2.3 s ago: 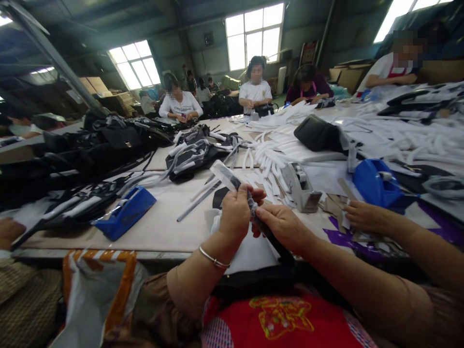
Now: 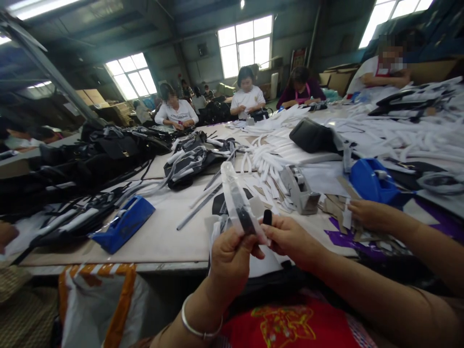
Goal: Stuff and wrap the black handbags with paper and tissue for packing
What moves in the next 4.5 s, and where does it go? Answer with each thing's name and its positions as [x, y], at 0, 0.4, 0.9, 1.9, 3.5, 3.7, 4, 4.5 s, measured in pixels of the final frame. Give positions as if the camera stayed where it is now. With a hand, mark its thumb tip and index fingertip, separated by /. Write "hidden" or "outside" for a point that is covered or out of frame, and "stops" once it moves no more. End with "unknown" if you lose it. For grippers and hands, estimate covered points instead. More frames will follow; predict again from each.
translucent strap sleeve: [236, 198] [240, 201] [241, 203] [239, 206] hidden [245, 204] [253, 209] [247, 210]
left hand: [255, 232]/[262, 240] [255, 227]/[258, 232] [256, 231]/[249, 227] [253, 240]/[249, 246] unknown
right hand: [258, 227]/[262, 238] [266, 232]/[260, 238] [260, 235]/[250, 226] [247, 234]/[254, 242] unknown

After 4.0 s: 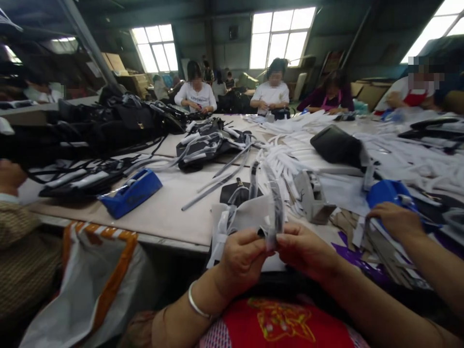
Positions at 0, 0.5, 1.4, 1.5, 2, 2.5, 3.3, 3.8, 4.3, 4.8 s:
translucent strap sleeve: [274, 205] [265, 205] [267, 207] [267, 208] [270, 216] [271, 224] [263, 217] [260, 218] [258, 218] [255, 218]
left hand: [272, 251]/[279, 252] [268, 235]/[262, 248] [270, 233]/[264, 242] [269, 235]/[265, 244] [275, 252]/[271, 257] [275, 245]/[275, 249] [270, 227]/[264, 236] [265, 220]/[263, 232] [265, 218]/[261, 229] [262, 216]/[257, 227]
right hand: [278, 237]/[278, 248] [269, 244]/[273, 256] [270, 244]/[272, 255] [271, 245]/[272, 254] [274, 242]/[277, 249] [278, 238]/[283, 248] [271, 225]/[279, 238] [262, 226]/[270, 235] [268, 228]/[268, 230] [260, 207]/[265, 214]

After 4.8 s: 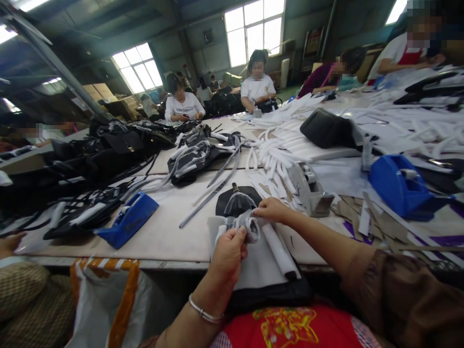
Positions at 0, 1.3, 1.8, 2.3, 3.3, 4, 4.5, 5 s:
black handbag with white tissue sheet: [254, 251] [254, 251] [254, 251] [254, 251] [250, 250] [236, 252] [239, 252] [236, 247]
translucent strap sleeve: [248, 226] [249, 225] [248, 227] [247, 228] [249, 230] [244, 239] [248, 237] [247, 230]
left hand: [250, 228]/[249, 238] [254, 238]/[255, 249] [257, 243]/[260, 252] [252, 238]/[258, 249] [252, 240]/[254, 254] [251, 261]/[260, 269] [263, 255]/[268, 263] [266, 251]/[270, 262]
right hand: [254, 212]/[261, 218] [247, 219]/[266, 230] [246, 233]/[257, 236] [253, 230]/[259, 242] [274, 268]/[275, 260] [257, 260]/[266, 267] [265, 257]/[273, 269] [276, 209]/[275, 208]

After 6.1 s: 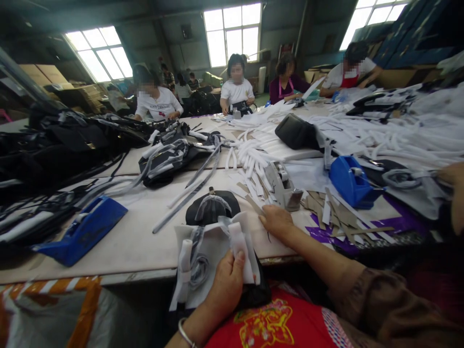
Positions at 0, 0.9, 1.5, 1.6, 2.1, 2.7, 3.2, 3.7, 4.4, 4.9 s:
black handbag with white tissue sheet: [216, 254] [215, 250] [218, 249] [220, 249] [223, 248] [212, 254] [204, 261] [203, 262] [207, 257] [205, 257]
translucent strap sleeve: [225, 230] [224, 227] [225, 226] [225, 225] [227, 225] [225, 237] [225, 243] stops
white paper strip: [255, 206] [287, 225] [258, 237] [261, 241] [253, 246] [246, 249] [236, 269] [239, 275] [252, 274] [251, 267]
left hand: [245, 250]/[248, 259] [246, 249]/[249, 254] [244, 250]/[248, 257] [243, 251]/[247, 260] [244, 252]/[246, 262] [240, 259]/[245, 260] [238, 264]/[243, 261] [239, 265]/[244, 263] [243, 265]/[246, 269] [240, 262]/[245, 268]
right hand: [261, 215]/[263, 213] [276, 209]/[271, 212] [260, 240]/[254, 241] [262, 250]/[258, 252] [263, 249]/[261, 256] [245, 255]/[240, 262] [229, 267]/[231, 261] [233, 262]/[232, 262] [245, 262]/[251, 271] [244, 247]/[243, 249]

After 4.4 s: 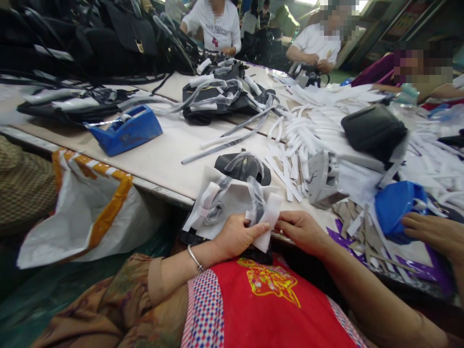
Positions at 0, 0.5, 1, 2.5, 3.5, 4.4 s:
translucent strap sleeve: [256, 203] [254, 203] [254, 201] [253, 203] [249, 219] [251, 190]
white paper strip: [281, 237] [281, 231] [278, 236] [273, 230] [250, 217] [248, 216]
left hand: [270, 226]/[264, 230] [268, 222]/[264, 229] [260, 218]/[261, 231] [263, 225]/[262, 232] [263, 226]/[259, 233] [257, 228]/[257, 235]
right hand: [271, 224]/[271, 234] [276, 212]/[270, 213] [266, 216]/[267, 216] [274, 228]/[272, 231] [252, 218]/[254, 223] [246, 222]/[249, 223]

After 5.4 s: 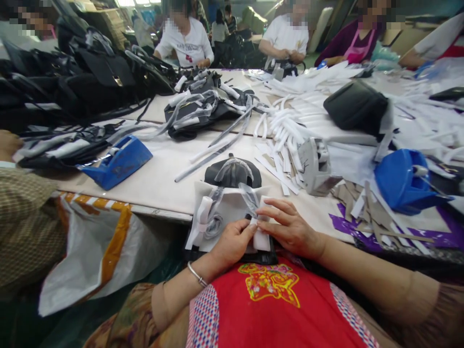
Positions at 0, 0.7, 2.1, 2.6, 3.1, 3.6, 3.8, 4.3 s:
translucent strap sleeve: [250, 203] [251, 201] [250, 206] [250, 206] [250, 206] [249, 204] [252, 206] [244, 215]
left hand: [258, 225]/[260, 235] [262, 221]/[264, 225] [256, 224]/[258, 230] [255, 225]/[258, 232] [258, 224]/[261, 233] [261, 223]/[266, 228] [262, 231]/[264, 227] [216, 211]/[213, 203]

